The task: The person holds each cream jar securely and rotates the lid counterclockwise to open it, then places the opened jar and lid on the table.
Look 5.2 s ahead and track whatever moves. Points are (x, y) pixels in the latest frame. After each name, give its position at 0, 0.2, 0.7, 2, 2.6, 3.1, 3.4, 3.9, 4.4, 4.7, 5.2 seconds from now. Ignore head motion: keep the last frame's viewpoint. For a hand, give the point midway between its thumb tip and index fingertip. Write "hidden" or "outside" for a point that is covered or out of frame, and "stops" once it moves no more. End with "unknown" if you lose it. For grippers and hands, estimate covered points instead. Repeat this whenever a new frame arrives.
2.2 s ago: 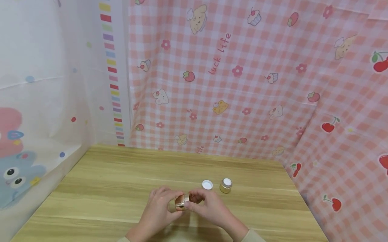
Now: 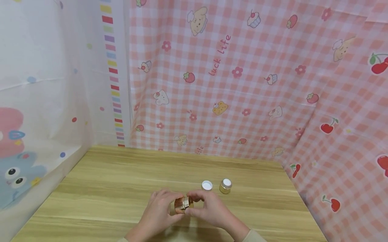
shiny gold jar lid: (188, 202) (188, 203) (188, 205) (187, 204) (186, 204) (186, 203) (186, 203) (186, 203) (187, 202) (190, 198) (195, 192)
right hand: (185, 199) (185, 199) (185, 201) (183, 199) (182, 200) (181, 201) (182, 199) (180, 201) (183, 197) (184, 193) (186, 187)

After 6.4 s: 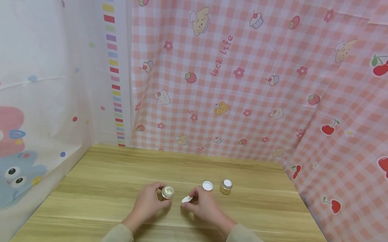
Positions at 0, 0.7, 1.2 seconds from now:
shiny gold jar lid: (187, 200) (182, 189) (181, 189)
right hand: (186, 198) (180, 186) (179, 185)

